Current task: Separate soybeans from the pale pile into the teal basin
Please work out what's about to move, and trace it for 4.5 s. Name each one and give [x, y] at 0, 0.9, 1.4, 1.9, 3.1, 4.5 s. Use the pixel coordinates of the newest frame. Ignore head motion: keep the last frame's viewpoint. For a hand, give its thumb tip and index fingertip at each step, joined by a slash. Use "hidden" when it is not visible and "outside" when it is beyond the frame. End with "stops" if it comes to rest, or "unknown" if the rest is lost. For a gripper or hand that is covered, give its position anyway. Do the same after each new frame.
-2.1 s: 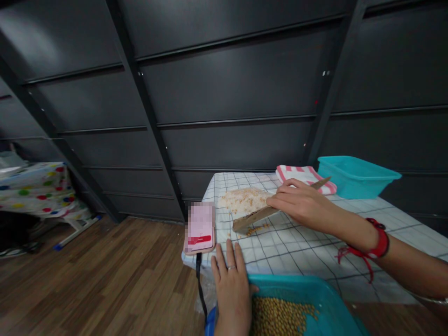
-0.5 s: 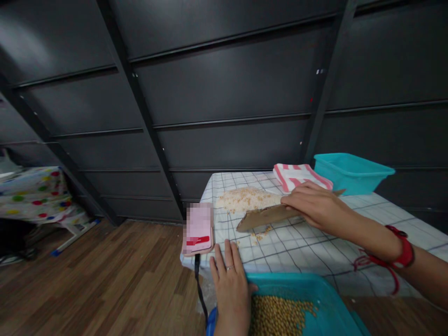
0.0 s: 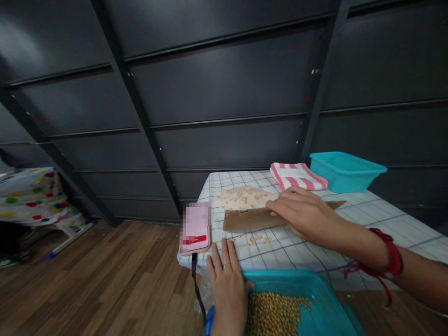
brown cardboard strip: [277, 217] [285, 219] [311, 258] [321, 235] [279, 201] [277, 193]
small bunch of soybeans: [257, 240] [255, 241] [268, 280] hidden hidden hidden
right hand: [281, 209]/[268, 213] [292, 211]/[280, 216] [327, 260]/[325, 277] [353, 238]/[325, 241] [276, 188]/[268, 192] [277, 185]/[267, 187]

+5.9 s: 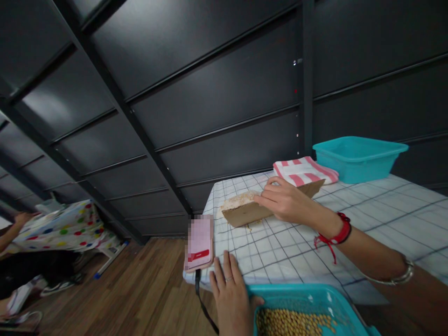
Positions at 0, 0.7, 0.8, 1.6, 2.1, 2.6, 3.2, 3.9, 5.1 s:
brown cardboard strip: [266, 206] [262, 210] [262, 209] [268, 204] [264, 209] [272, 221] [319, 281] [246, 206] [242, 212]
small bunch of soybeans: [251, 226] [252, 226] [253, 226] [255, 226] [254, 227] [259, 240] [267, 294] hidden hidden
left hand: [246, 291]/[232, 256] [246, 292]/[231, 256] [246, 292]/[231, 256] [247, 292]/[231, 256] [250, 294]/[232, 256] [248, 289]/[233, 256] [250, 291]/[233, 256] [251, 293]/[234, 255] [258, 292]/[234, 255]
right hand: [263, 199]/[256, 203] [257, 205]/[255, 208] [258, 204]/[254, 207] [260, 197]/[255, 199] [260, 204]/[253, 205] [262, 212]/[259, 216] [331, 289]/[302, 295] [233, 197]/[233, 201] [228, 203]/[227, 207]

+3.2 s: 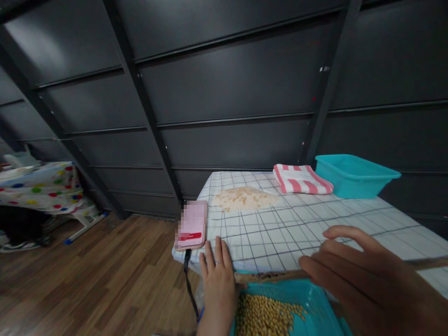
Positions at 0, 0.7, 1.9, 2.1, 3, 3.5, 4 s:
brown cardboard strip: [322, 273] [250, 197] [246, 202] [247, 200] [249, 201] [249, 201] [247, 207]
right hand: [334, 280]/[302, 282] [239, 186]/[237, 190] [234, 191]/[231, 194] [235, 190]/[232, 193] [235, 191]/[232, 194] [235, 191]/[233, 194] [233, 197]/[229, 199]

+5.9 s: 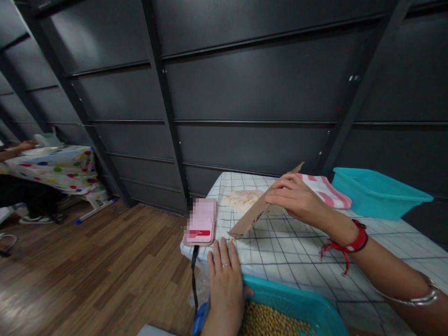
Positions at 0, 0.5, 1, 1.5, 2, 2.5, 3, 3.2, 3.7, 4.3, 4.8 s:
brown cardboard strip: [262, 205] [266, 208] [281, 210] [286, 223] [325, 255] [298, 240] [319, 209] [309, 196] [291, 197] [287, 197] [282, 195]
small bunch of soybeans: [234, 238] [239, 244] [243, 245] [242, 245] [269, 291] hidden hidden hidden hidden hidden hidden
right hand: [274, 197]/[264, 203] [281, 198]/[270, 208] [289, 204]/[275, 209] [301, 214]/[283, 220] [350, 241]/[328, 252] [320, 232]/[299, 241] [337, 204]/[315, 202] [307, 186]/[300, 187] [291, 188]/[282, 189] [284, 191]/[277, 192] [277, 187]/[271, 190]

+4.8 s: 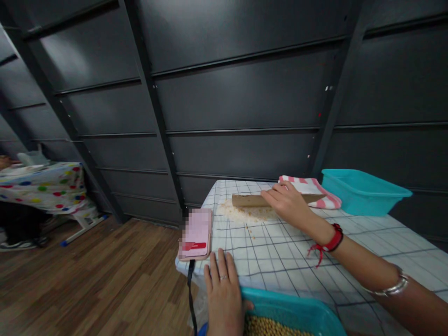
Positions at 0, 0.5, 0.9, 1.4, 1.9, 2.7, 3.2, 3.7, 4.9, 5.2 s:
brown cardboard strip: [273, 201] [281, 211] [274, 210] [277, 209] [278, 218] [287, 221] [284, 221] [282, 221] [295, 231] [299, 227]
small bunch of soybeans: hidden hidden hidden hidden [254, 227] [257, 229] [257, 229] [255, 231] [256, 240] [257, 240]
right hand: [268, 193]/[263, 196] [280, 204]/[272, 205] [272, 204]/[264, 205] [278, 203]/[268, 204] [282, 214]/[271, 215] [294, 216]/[283, 217] [289, 216]/[278, 217] [290, 214]/[279, 215] [304, 226]/[292, 227] [305, 223]/[292, 223]

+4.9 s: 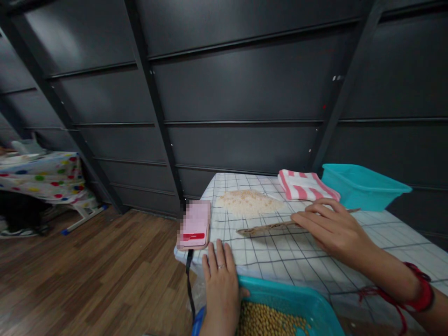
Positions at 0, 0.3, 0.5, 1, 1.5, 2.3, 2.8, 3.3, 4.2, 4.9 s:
brown cardboard strip: [294, 224] [298, 220] [297, 225] [309, 223] [316, 261] [310, 199] [284, 186] [282, 189] [283, 190] [279, 195]
small bunch of soybeans: [255, 232] [255, 232] [256, 231] [260, 252] [273, 266] hidden hidden hidden hidden hidden
right hand: [304, 219]/[291, 220] [305, 216]/[292, 217] [301, 222]/[287, 223] [315, 220]/[296, 220] [329, 272]/[304, 275] [310, 187]/[301, 187] [279, 176]/[270, 174] [283, 179]/[270, 177] [277, 181]/[269, 181] [278, 185]/[267, 187]

